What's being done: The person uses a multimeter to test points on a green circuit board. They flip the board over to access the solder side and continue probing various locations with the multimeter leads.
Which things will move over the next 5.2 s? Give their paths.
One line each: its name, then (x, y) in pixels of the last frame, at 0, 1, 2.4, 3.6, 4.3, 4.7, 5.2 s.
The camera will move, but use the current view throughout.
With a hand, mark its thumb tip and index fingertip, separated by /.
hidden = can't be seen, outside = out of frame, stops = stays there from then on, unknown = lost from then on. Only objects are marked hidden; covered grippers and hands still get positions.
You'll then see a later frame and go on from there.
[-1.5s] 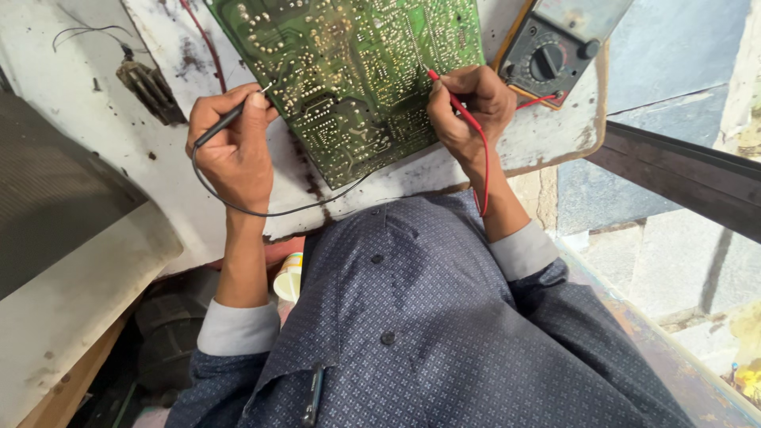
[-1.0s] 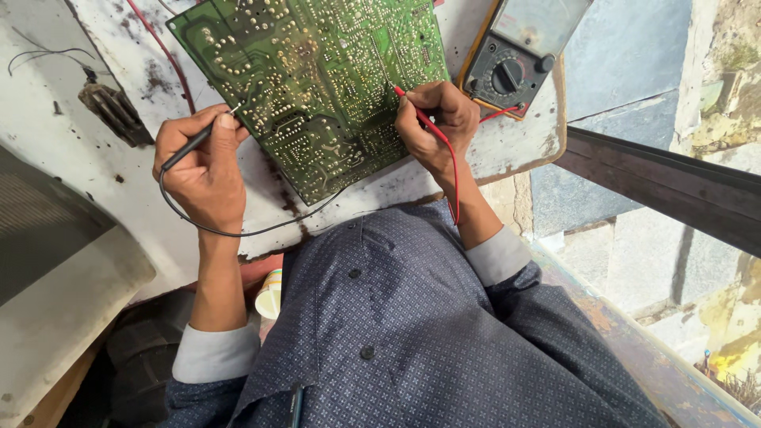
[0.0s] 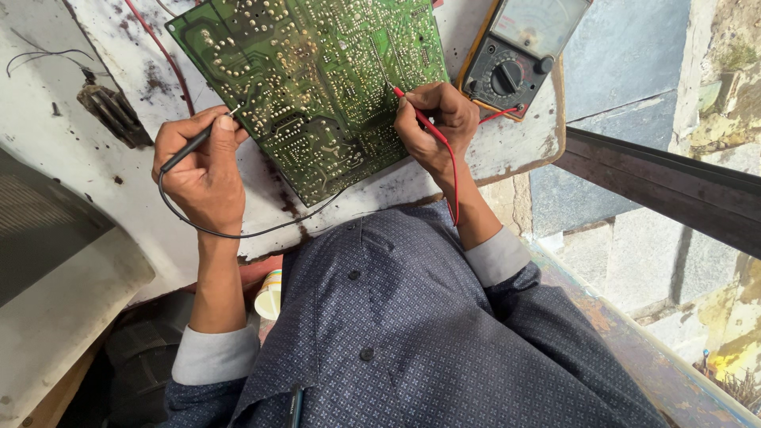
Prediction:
red multimeter probe: (419, 113) (419, 81) (411, 75) stops
right hand: (406, 98)/(415, 103) (404, 65)/(410, 68) (397, 59)/(406, 64) stops

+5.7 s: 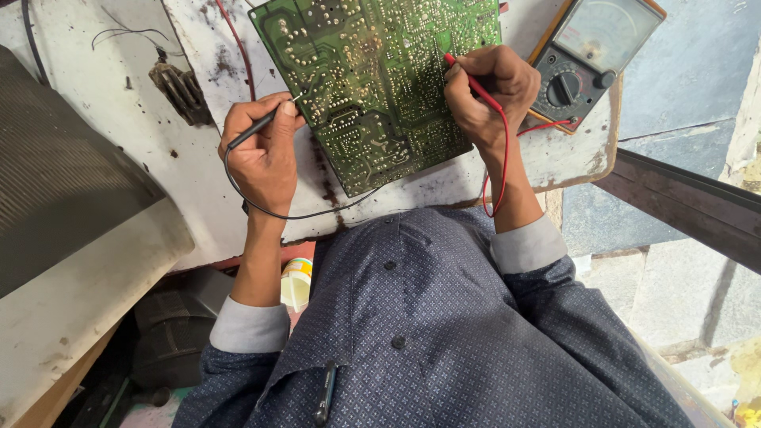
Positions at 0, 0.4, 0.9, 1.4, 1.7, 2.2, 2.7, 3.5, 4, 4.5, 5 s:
black multimeter probe: (256, 126) (255, 127) (255, 127) (254, 127) (254, 128) (257, 127) (255, 126) (255, 126) (260, 139) (373, 177) (398, 218)
red multimeter probe: (471, 81) (470, 82) (471, 83) (470, 83) (470, 83) (473, 84) (472, 84) (479, 80) (510, 122) (459, 158) (443, 214)
left hand: (286, 105)/(280, 106) (286, 106)/(280, 107) (287, 107)/(281, 106) (285, 106)/(280, 107) (287, 107)/(281, 106) (286, 106)/(281, 107) (286, 107)/(280, 106) (286, 106)/(280, 107) (282, 118)/(272, 108) (372, 184)/(365, 176) (378, 224)/(382, 221)
right hand: (458, 65)/(467, 71) (456, 66)/(465, 72) (458, 66)/(465, 72) (459, 67)/(464, 72) (460, 66)/(465, 71) (461, 68)/(468, 73) (461, 67)/(466, 72) (469, 60)/(474, 65) (499, 101)/(503, 105) (441, 154)/(437, 149) (428, 220)/(421, 206)

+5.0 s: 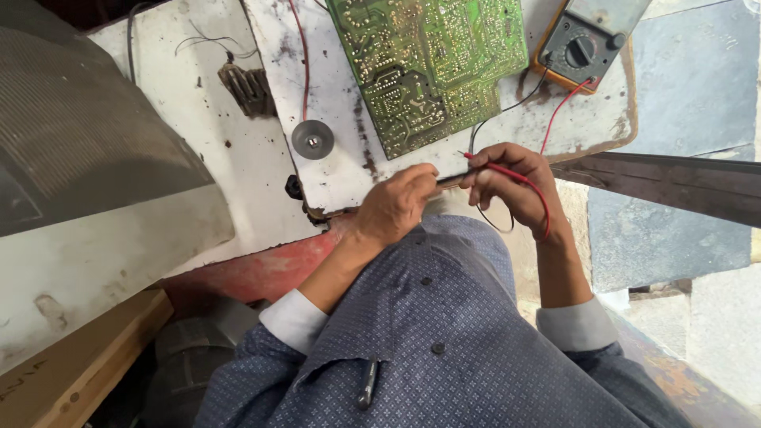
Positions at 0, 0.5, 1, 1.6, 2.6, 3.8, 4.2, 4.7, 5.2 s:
black multimeter probe: (449, 180) (472, 190) (656, 97) (538, 141) (446, 124) (391, 103) (357, 61) (356, 44) (358, 30)
red multimeter probe: (497, 168) (511, 188) (708, 99) (555, 141) (541, 132) (552, 107) (536, 76) (524, 71) (506, 66)
left hand: (427, 191)/(431, 187) (467, 199)/(465, 188) (486, 128)/(479, 123) (517, 139)/(516, 118) (465, 117)/(459, 101) (410, 82)/(400, 67) (372, 32)/(365, 17) (372, 13)/outside outside
right hand: (482, 174)/(473, 164) (484, 193)/(482, 178) (677, 108)/(671, 95) (529, 148)/(531, 130) (529, 127)/(523, 124) (535, 101)/(540, 100) (521, 69)/(523, 67) (508, 62)/(509, 61) (491, 59)/(490, 56)

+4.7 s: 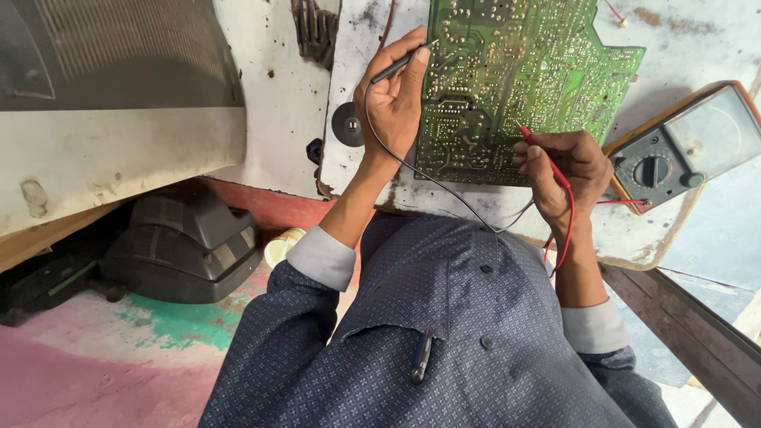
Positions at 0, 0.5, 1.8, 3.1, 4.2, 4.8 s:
black multimeter probe: (398, 63) (406, 52) (407, 40) (399, 43) (400, 42) (380, 46)
red multimeter probe: (546, 157) (531, 145) (524, 147) (522, 130) (521, 130) (505, 136)
left hand: (426, 42)/(426, 17) (435, 32)/(434, 7) (440, 18)/outside (439, 16)/(442, 15) (436, 23)/(440, 7) (415, 22)/(414, 9)
right hand: (536, 141)/(538, 139) (521, 131)/(522, 128) (515, 128)/(516, 125) (512, 112)/(521, 118) (513, 113)/(522, 121) (487, 119)/(497, 114)

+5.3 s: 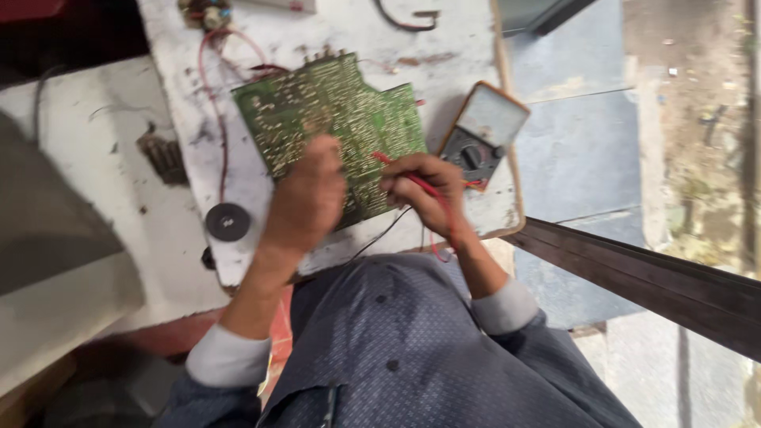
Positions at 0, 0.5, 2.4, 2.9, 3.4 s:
black multimeter probe: (335, 177) (430, 211) hidden hidden hidden
red multimeter probe: (408, 175) (474, 198) hidden hidden hidden
left hand: (337, 174)/(338, 150) (402, 219)/(400, 219) unknown
right hand: (392, 176)/(384, 167) (454, 205)/(454, 196) (532, 200)/(547, 183) (523, 195)/(537, 177) (524, 193)/(539, 173)

